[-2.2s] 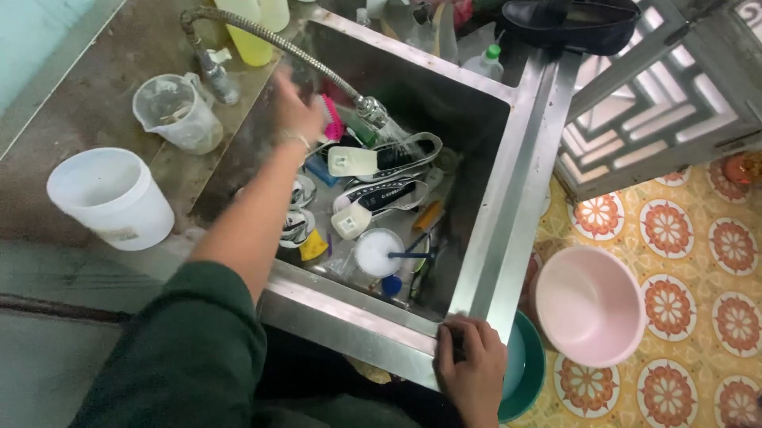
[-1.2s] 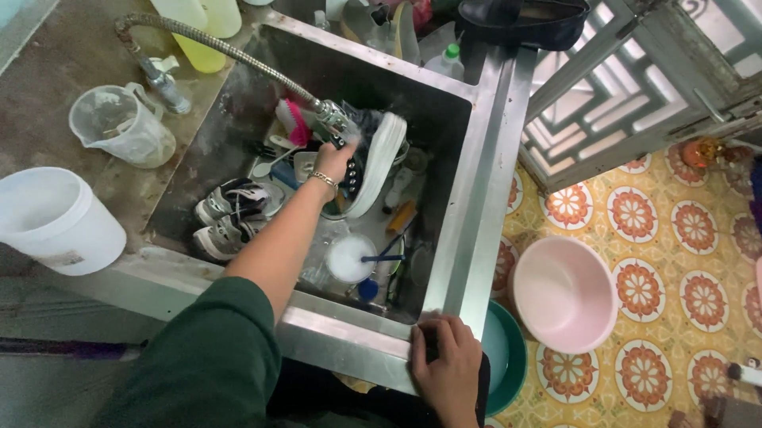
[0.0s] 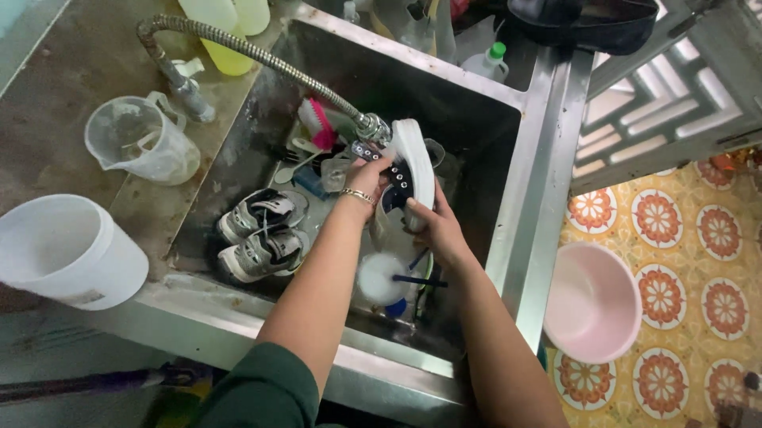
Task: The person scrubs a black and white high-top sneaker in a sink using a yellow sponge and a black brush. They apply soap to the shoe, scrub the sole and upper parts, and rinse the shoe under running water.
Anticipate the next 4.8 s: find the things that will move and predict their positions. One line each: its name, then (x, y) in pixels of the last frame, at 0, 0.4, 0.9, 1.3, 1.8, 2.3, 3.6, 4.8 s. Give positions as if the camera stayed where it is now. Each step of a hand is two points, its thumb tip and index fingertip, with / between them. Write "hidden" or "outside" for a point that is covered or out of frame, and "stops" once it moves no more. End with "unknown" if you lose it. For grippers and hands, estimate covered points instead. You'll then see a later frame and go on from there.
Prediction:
black and white high-top sneaker: (402, 176) (404, 179) (405, 168) (403, 166) (408, 176) (414, 175) (406, 177) (351, 276)
left hand: (392, 160)/(380, 156) (358, 139)/(383, 148) (378, 154)/(379, 146) (374, 149)/(387, 151) (384, 145)/(377, 160) (403, 200)/(390, 173) (242, 133)/(221, 98) (292, 282)/(253, 236)
right hand: (402, 197)/(431, 173) (400, 225)/(445, 162) (417, 196)/(435, 169) (414, 198)/(432, 166) (392, 218)/(437, 168) (410, 192)/(428, 197) (424, 195)/(421, 194) (412, 279)/(420, 238)

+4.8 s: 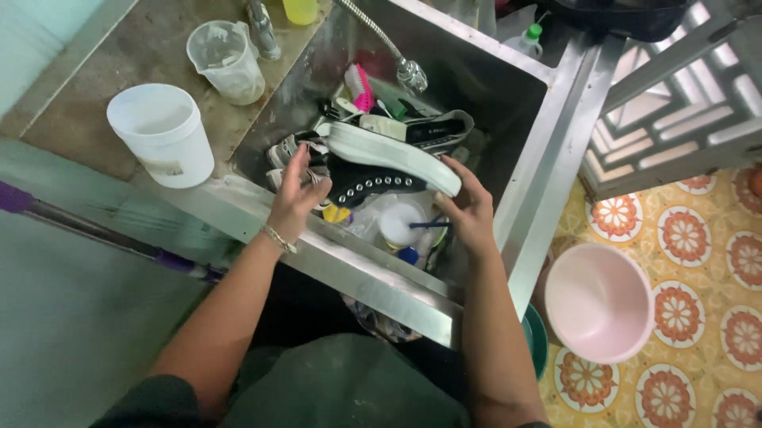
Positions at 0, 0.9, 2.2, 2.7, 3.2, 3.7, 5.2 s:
black and white high-top sneaker: (383, 166) (315, 159) (325, 163) (325, 163) (314, 157) (321, 160) (326, 161)
yellow scrub brush: (448, 187) (448, 187) (448, 187) (460, 179) (403, 201) hidden (434, 197)
dark blue toothbrush: (429, 225) (425, 225) (403, 165) stops
left hand: (331, 180)/(302, 146) (334, 198)/(268, 180) (337, 202)/(277, 178) (338, 204)/(277, 177) (327, 204)/(268, 175) (332, 207)/(274, 178) (320, 207)/(276, 174)
right hand: (432, 195)/(443, 159) (431, 216)/(437, 205) (426, 169)/(430, 209) (451, 192)/(459, 190) (398, 210)/(409, 200) (399, 222)/(403, 221) (440, 195)/(443, 182)

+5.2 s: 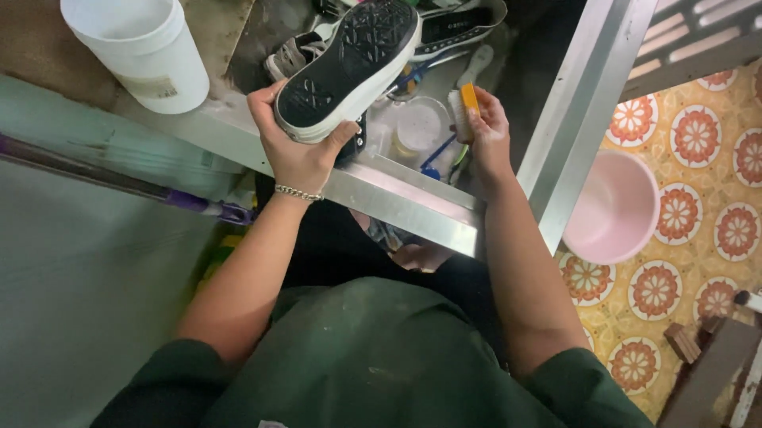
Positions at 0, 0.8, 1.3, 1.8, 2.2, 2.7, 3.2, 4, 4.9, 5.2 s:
black and white high-top sneaker: (348, 69) (470, 197) (465, 216) (469, 219) (468, 219) (465, 223) (472, 223) (496, 216) (482, 229) (490, 226)
yellow scrub brush: (466, 109) (558, 158) (525, 195) (554, 190) (565, 190) (501, 205) (552, 186) (467, 251) (554, 216) (563, 207)
left hand: (348, 129)/(287, 91) (450, 243)/(436, 191) (451, 258)/(445, 200) (447, 263)/(437, 215) (445, 264)/(436, 211) (445, 262)/(440, 210) (450, 267)/(444, 211) (457, 259)/(460, 222) (461, 275)/(455, 224) (463, 276)/(455, 225)
right hand: (471, 107)/(471, 90) (554, 167)/(581, 134) (500, 199)/(514, 175) (533, 192)/(552, 175) (543, 196)/(569, 182) (480, 215)/(492, 199) (531, 189)/(548, 167) (447, 268)/(459, 245) (542, 223)/(559, 206) (540, 209)/(560, 187)

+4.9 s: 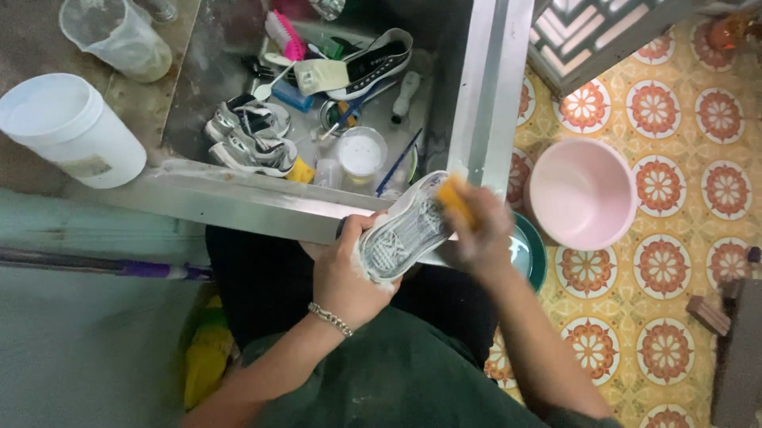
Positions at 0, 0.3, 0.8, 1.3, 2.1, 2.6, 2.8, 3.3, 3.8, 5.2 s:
yellow scrub brush: (455, 200) (474, 193) (416, 224) (461, 170) (415, 228) (470, 189) (420, 242) (471, 199) (419, 230) (436, 191)
left hand: (395, 276)/(378, 228) (397, 276)/(377, 229) (396, 275)/(377, 228) (394, 274)/(366, 228) (390, 273)/(362, 232) stops
right hand: (453, 210)/(461, 190) (461, 199)/(471, 175) (403, 241)/(404, 211) (449, 179)/(452, 157) (407, 245)/(404, 224) (459, 203)/(460, 178) (418, 260)/(407, 235) (461, 211)/(468, 186) (413, 239)/(410, 229) (431, 207)/(430, 191)

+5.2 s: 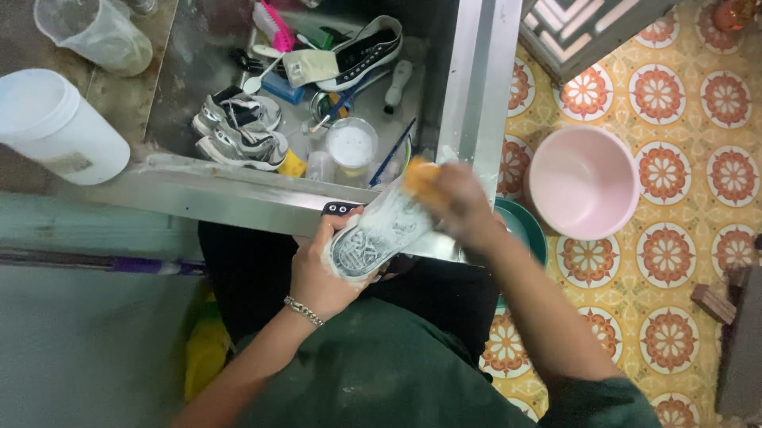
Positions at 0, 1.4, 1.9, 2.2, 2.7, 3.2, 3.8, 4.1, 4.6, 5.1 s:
black and white high-top sneaker: (383, 228) (373, 230) (381, 216) (378, 221) (380, 217) (378, 210) (321, 173) (274, 175) (285, 170) (362, 195)
yellow scrub brush: (423, 182) (386, 199) (344, 263) (403, 225) (359, 276) (435, 217) (445, 167) (356, 147) (363, 129) (394, 207)
left hand: (378, 267)/(351, 228) (381, 270)/(349, 219) (379, 267)/(349, 223) (378, 268)/(347, 220) (366, 255)/(342, 222) (379, 259)/(343, 211) (331, 223)/(277, 184) (289, 207)/(274, 177) (309, 225)/(285, 200) (365, 246)/(365, 188)
right hand: (419, 198)/(417, 182) (381, 215)/(375, 193) (341, 283)/(337, 260) (422, 226)/(405, 226) (355, 298)/(346, 272) (421, 228)/(438, 209) (439, 174)/(449, 143) (356, 165)/(349, 141) (362, 153)/(363, 115) (400, 176)/(402, 188)

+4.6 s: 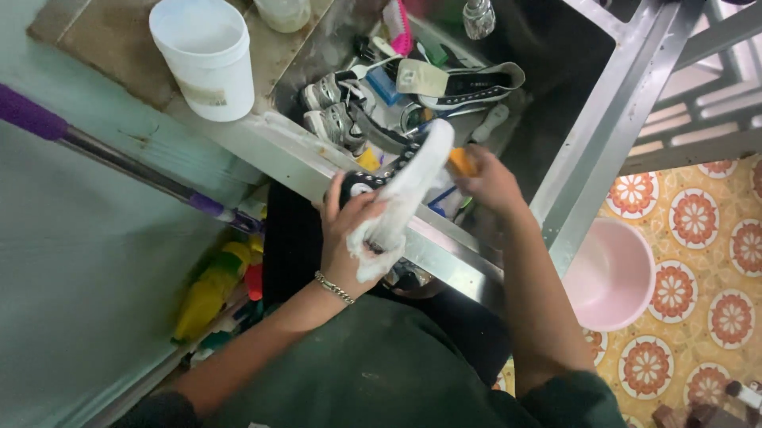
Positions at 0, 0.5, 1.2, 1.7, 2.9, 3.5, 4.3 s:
black and white high-top sneaker: (399, 181) (469, 237) (487, 254) (486, 261) (477, 253) (479, 260) (476, 260)
yellow scrub brush: (462, 163) (492, 258) (496, 287) (493, 302) (483, 314) (494, 296) (496, 276)
left hand: (398, 239)/(388, 208) (448, 282)/(479, 233) (470, 291)/(492, 252) (469, 297)/(483, 260) (452, 307)/(465, 253) (454, 312)/(482, 262) (452, 313)/(477, 256)
right hand: (454, 184)/(466, 149) (512, 234)/(504, 243) (521, 260)/(510, 272) (514, 269)/(503, 281) (503, 281)/(493, 292) (509, 272)/(499, 284) (524, 245)/(517, 263)

